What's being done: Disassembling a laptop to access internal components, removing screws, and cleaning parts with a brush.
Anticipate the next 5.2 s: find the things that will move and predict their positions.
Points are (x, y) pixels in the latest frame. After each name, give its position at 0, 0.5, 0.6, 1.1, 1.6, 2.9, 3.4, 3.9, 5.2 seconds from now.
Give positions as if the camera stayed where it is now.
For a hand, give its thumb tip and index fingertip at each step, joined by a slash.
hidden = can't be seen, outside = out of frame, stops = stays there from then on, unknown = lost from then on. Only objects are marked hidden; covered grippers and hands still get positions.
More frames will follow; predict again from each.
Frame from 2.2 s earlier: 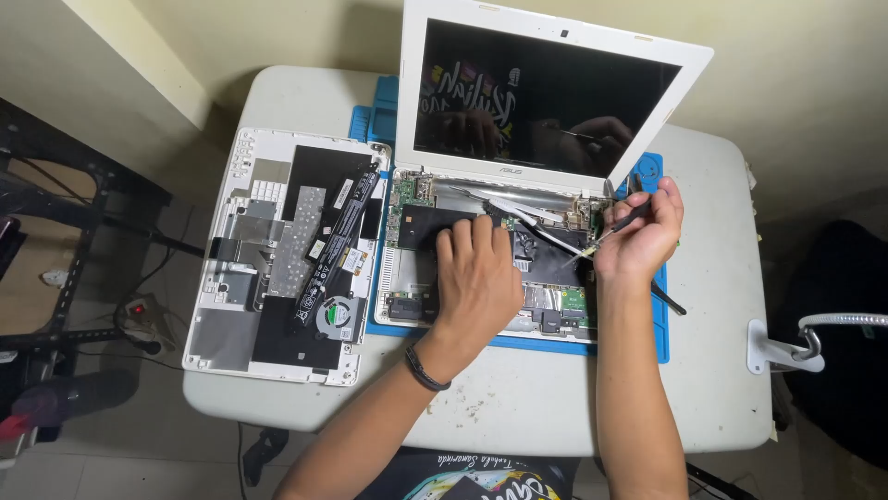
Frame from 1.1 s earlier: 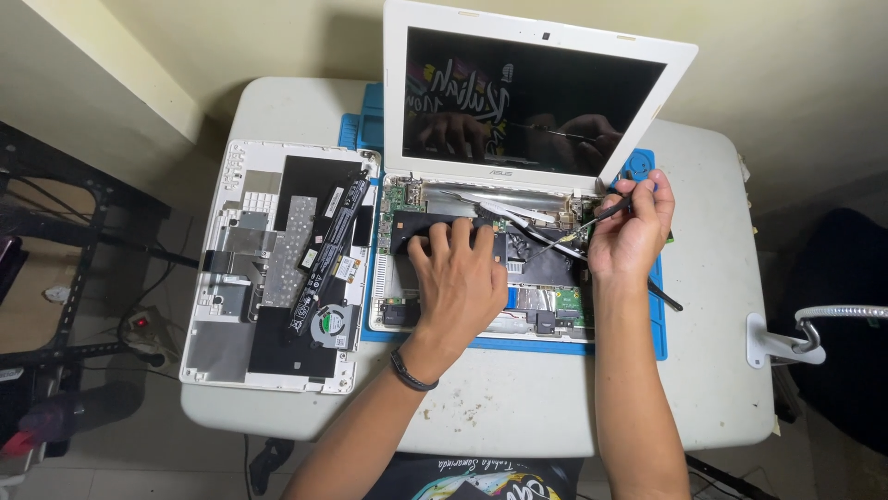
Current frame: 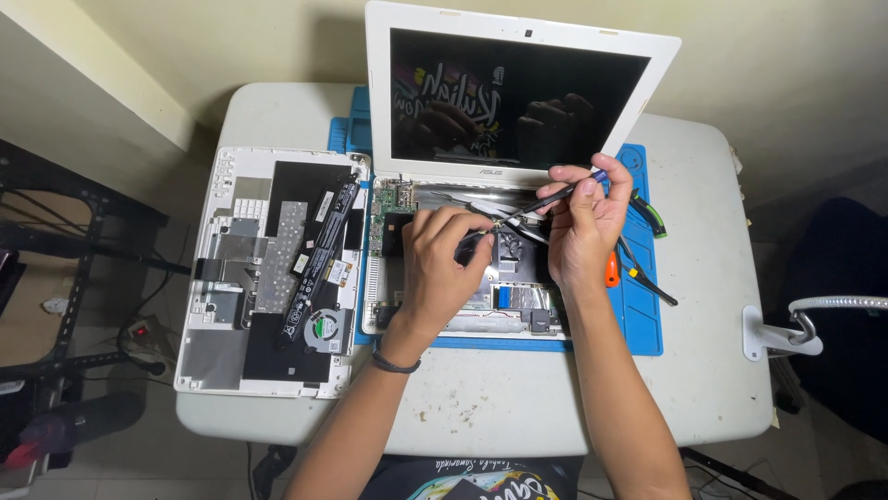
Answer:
black precision screwdriver with blue cap: (534, 207) (537, 208) (537, 209) (537, 209) (532, 213) (535, 211) (536, 212) (568, 194) (561, 201)
left hand: (488, 238)/(491, 230) (489, 242)/(490, 240) (489, 242)/(489, 240) (491, 242)/(493, 241) (494, 243)/(494, 236) (491, 242)/(490, 242) (494, 239)/(489, 244) (451, 209)/(454, 207) (439, 221)/(449, 215)
right hand: (593, 179)/(600, 160) (594, 180)/(600, 161) (596, 179)/(602, 161) (597, 179)/(603, 161) (589, 177)/(592, 164) (589, 180)/(594, 163) (591, 180)/(597, 162) (649, 183)/(651, 170) (646, 179)/(649, 168)

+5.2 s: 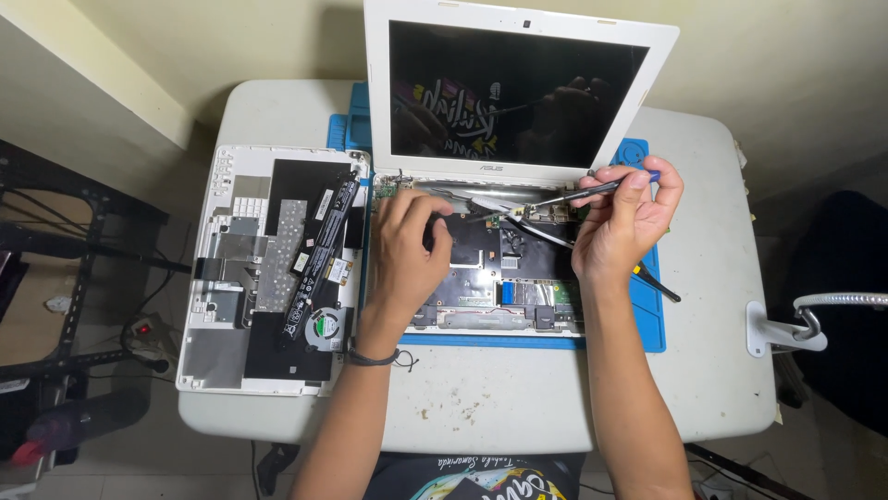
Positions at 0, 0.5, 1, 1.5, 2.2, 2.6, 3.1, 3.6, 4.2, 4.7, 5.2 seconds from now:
black precision screwdriver with blue cap: (562, 199) (505, 257) (512, 254) (530, 243) (495, 262) (487, 279) (515, 250) (557, 208) (558, 211) (558, 214) (544, 228)
left hand: (439, 219)/(449, 213) (442, 236)/(448, 230) (441, 236)/(447, 230) (442, 236)/(447, 231) (443, 236)/(448, 231) (443, 234)/(447, 230) (435, 235)/(448, 232) (464, 248)/(467, 236) (463, 244)/(460, 240) (461, 245)/(459, 244) (456, 261)/(463, 244)
right hand: (648, 176)/(652, 165) (554, 228)/(563, 207) (561, 223)/(570, 202) (601, 207)/(607, 189) (531, 242)/(534, 222) (513, 271)/(504, 259) (585, 225)/(578, 210) (645, 185)/(648, 166) (644, 190)/(648, 170) (639, 195)/(643, 175) (610, 209)/(616, 191)

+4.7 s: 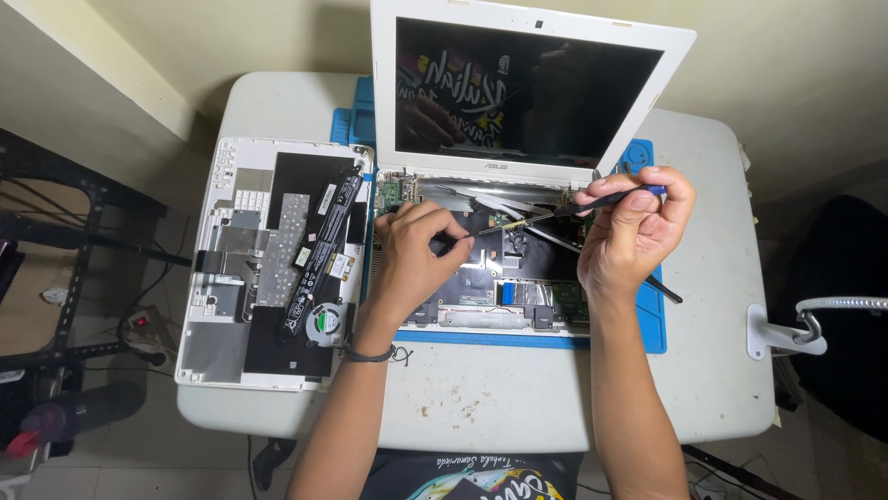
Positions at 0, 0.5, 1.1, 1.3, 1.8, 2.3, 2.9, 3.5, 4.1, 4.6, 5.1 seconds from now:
black precision screwdriver with blue cap: (565, 212) (551, 226) (492, 274) (493, 276) (468, 270) (485, 252) (463, 256) (440, 260) (444, 255) (449, 247) (450, 250)
left hand: (465, 242)/(464, 241) (460, 258)/(467, 241) (439, 249)/(458, 244) (439, 248)/(459, 244) (438, 247)/(457, 243) (438, 244)/(461, 240) (439, 242)/(456, 237) (430, 228)/(444, 236) (426, 227)/(440, 236) (424, 227)/(445, 229) (425, 232)/(449, 234)
right hand: (647, 195)/(651, 175) (619, 209)/(624, 190) (536, 254)/(526, 241) (527, 262)/(518, 248) (475, 270)/(468, 244) (506, 228)/(510, 194) (477, 239)/(457, 218) (432, 242)/(423, 219) (441, 228)/(429, 207) (460, 210)/(439, 191) (459, 217)/(439, 186)

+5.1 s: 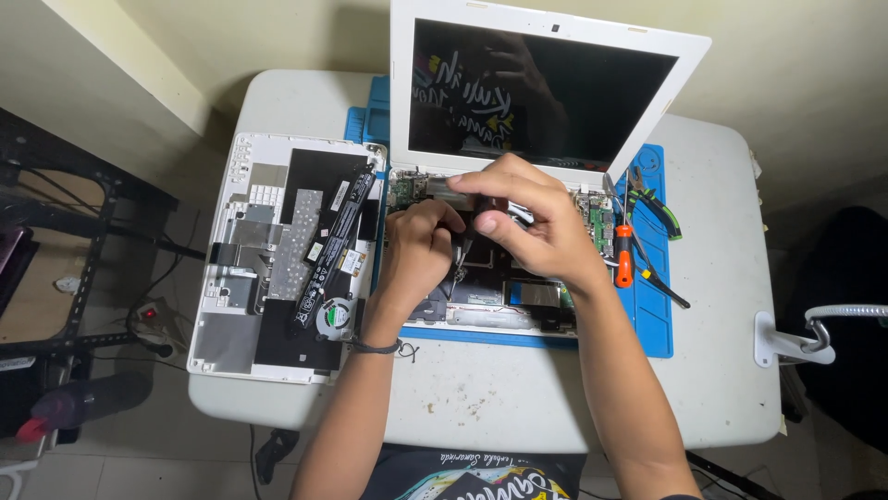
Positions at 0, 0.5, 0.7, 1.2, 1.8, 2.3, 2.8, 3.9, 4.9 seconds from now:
black precision screwdriver with blue cap: (465, 246) (476, 244) (479, 246) (479, 247) (484, 250) (482, 253) (571, 194) (518, 188) (523, 233)
left hand: (437, 230)/(461, 232) (437, 230)/(461, 232) (437, 229)/(463, 234) (436, 229)/(460, 232) (439, 232)/(461, 233) (439, 233)/(459, 234) (448, 220)/(465, 227) (488, 220)/(488, 215) (478, 231)/(488, 232)
right hand: (475, 213)/(456, 183) (490, 210)/(468, 185) (484, 221)/(473, 195) (487, 216)/(464, 193) (486, 226)/(474, 205) (491, 230)/(467, 222) (641, 157)/(633, 141) (522, 277)/(520, 274) (522, 279)/(526, 292)

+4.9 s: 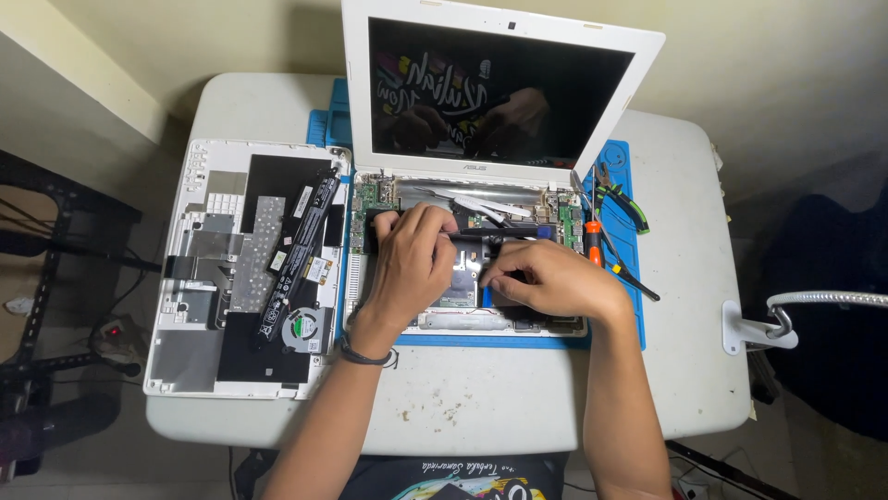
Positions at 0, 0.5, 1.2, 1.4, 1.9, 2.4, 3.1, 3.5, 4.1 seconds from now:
black precision screwdriver with blue cap: (488, 233) (486, 232) (487, 231) (485, 232) (485, 231) (502, 294) (492, 319) (483, 318) (488, 297)
white and black toothbrush: (499, 218) (499, 218) (499, 218) (499, 218) (499, 218) (517, 219) (538, 256) (539, 250) (531, 255)
ribbon cable with blue tab: (499, 296) (499, 291) (506, 290) (509, 287) (520, 276) (514, 289) stops
left hand: (442, 233)/(453, 233) (440, 234)/(453, 233) (442, 232)/(456, 231) (444, 232)/(455, 231) (445, 232)/(455, 230) (474, 275)/(485, 266) (508, 308)/(474, 282) (495, 282)/(485, 276) (498, 270)/(475, 258)
right hand: (490, 280)/(494, 293) (493, 286)/(488, 285) (498, 284)/(505, 288) (506, 281)/(517, 287) (512, 271)/(524, 290) (522, 247)/(529, 225) (536, 255)/(548, 253) (526, 260)/(538, 253) (515, 268)/(528, 260)

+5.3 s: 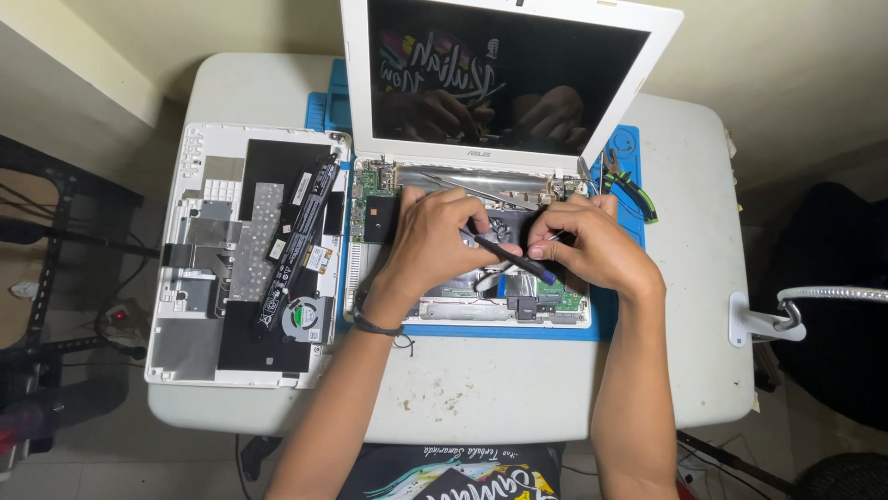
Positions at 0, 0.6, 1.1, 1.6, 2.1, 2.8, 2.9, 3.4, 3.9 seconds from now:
black precision screwdriver with blue cap: (502, 254) (480, 227) (511, 274) (503, 270) (515, 258) stops
white and black toothbrush: (534, 250) (539, 244) (545, 245) (556, 221) (573, 201) (556, 249) (590, 226) (549, 237) (520, 242)
ribbon cable with blue tab: (518, 285) (518, 285) (518, 285) (503, 282) (522, 284) (523, 284) (520, 283) (523, 283) (534, 277)
left hand: (518, 254)/(481, 235) (463, 225)/(450, 220) (502, 300)/(493, 257) (489, 314)/(489, 256) (525, 283)/(488, 251) (530, 273)/(491, 241) (528, 282)/(486, 243) (511, 291)/(485, 240) (529, 289)/(493, 242)
right hand: (523, 259)/(536, 252) (527, 250)/(538, 242) (526, 254)/(539, 246) (547, 216)/(554, 223) (573, 197)/(580, 205) (551, 247)/(564, 239) (583, 223)/(596, 218) (535, 246)/(544, 237) (512, 246)/(522, 238)

